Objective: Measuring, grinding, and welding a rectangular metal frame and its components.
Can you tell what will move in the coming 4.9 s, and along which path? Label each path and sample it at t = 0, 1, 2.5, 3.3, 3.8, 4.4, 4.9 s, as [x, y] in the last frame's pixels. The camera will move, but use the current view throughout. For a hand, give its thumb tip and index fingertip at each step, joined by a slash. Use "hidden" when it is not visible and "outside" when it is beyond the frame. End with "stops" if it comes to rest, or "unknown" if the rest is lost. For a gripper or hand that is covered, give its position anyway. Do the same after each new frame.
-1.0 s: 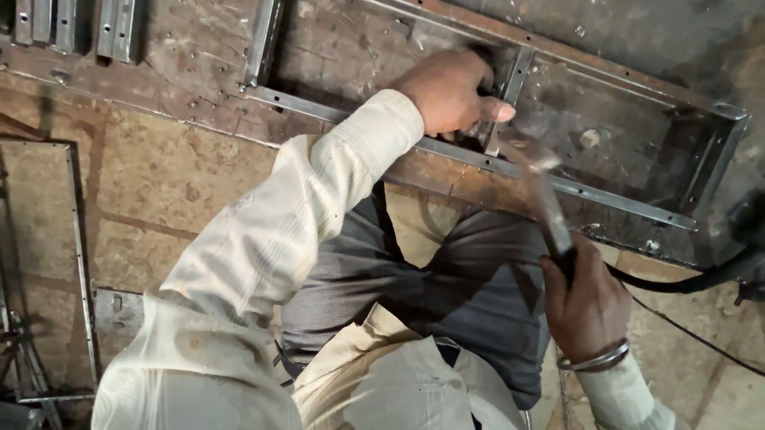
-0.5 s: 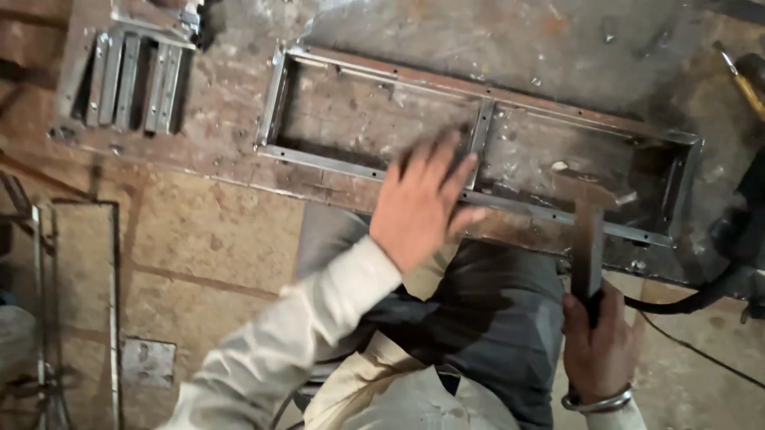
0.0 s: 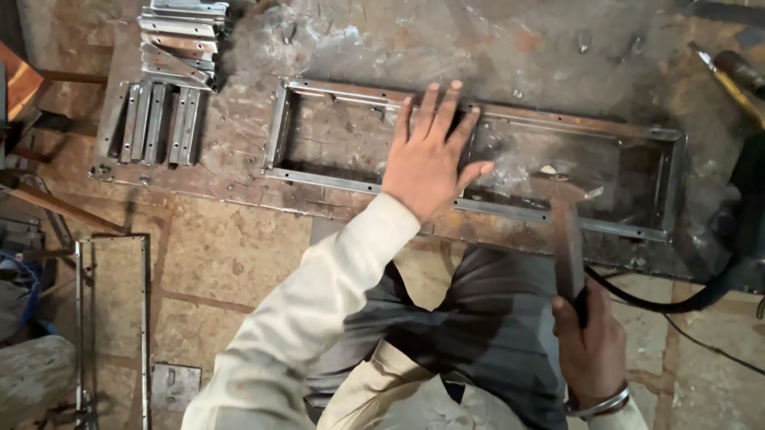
hammer with dark metal handle: [567, 241] [515, 156] [689, 238] [690, 230] hidden hidden outside
left hand: [492, 167]/[474, 109] [472, 158]/[450, 156] [495, 146]/[482, 96] [483, 236]/[467, 188] [427, 196]/[417, 166] [441, 209]/[430, 169] [441, 220]/[430, 185]
right hand: [559, 298]/[578, 275] [529, 207]/[552, 167] [656, 292]/[682, 282] [648, 278]/[675, 268] unknown

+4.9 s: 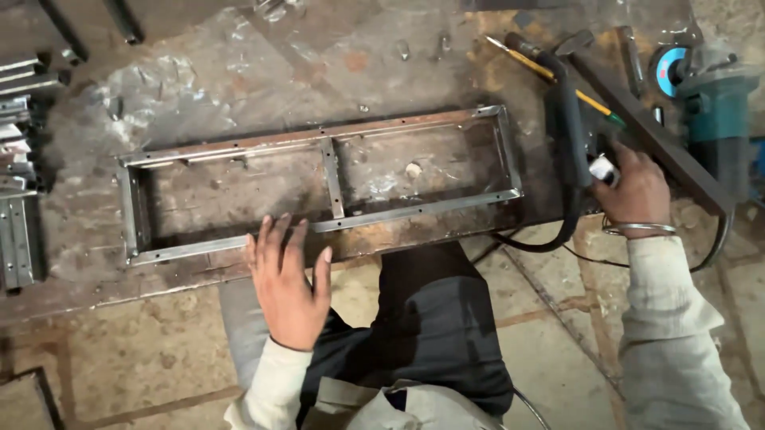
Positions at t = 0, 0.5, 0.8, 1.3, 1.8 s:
orange tape measure: [604, 170] [456, 275] [381, 301] [371, 270] [369, 233]
left hand: [329, 251]/[305, 222] [418, 307]/[399, 259] [382, 316]/[364, 271] [238, 378]/[236, 373] [238, 331]/[228, 330]
right hand: [593, 176]/[608, 146] [463, 280]/[461, 255] [399, 305]/[393, 280] [505, 156]/[504, 167] [444, 198]/[451, 166]

